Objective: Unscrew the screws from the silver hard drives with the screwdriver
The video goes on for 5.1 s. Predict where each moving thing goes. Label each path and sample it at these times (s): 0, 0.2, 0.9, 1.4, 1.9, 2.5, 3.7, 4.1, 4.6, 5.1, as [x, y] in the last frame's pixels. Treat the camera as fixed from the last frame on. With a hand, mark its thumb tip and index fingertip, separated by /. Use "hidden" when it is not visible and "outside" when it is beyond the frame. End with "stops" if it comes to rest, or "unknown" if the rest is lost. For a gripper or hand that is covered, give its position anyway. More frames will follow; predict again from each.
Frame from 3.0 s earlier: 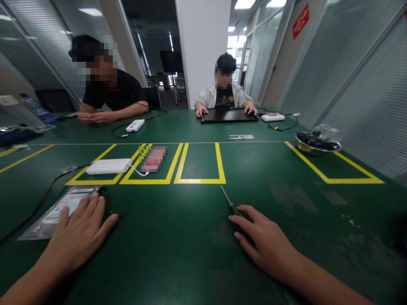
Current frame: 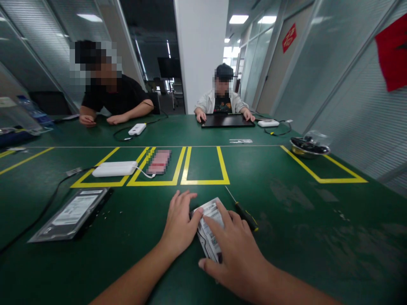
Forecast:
silver hard drive: [213, 233] [216, 241] [215, 241] [217, 240] [217, 241] hidden [215, 241] stops
left hand: [198, 208]/[197, 196] [200, 207]/[199, 198] [206, 208]/[208, 203] outside/[240, 237] [225, 301]/[238, 239] unknown
right hand: [209, 263]/[203, 217] [216, 272]/[208, 231] [247, 215]/[241, 210] [251, 214]/[244, 206] [249, 212]/[246, 204] [250, 213]/[245, 204] [246, 215]/[242, 213] stops

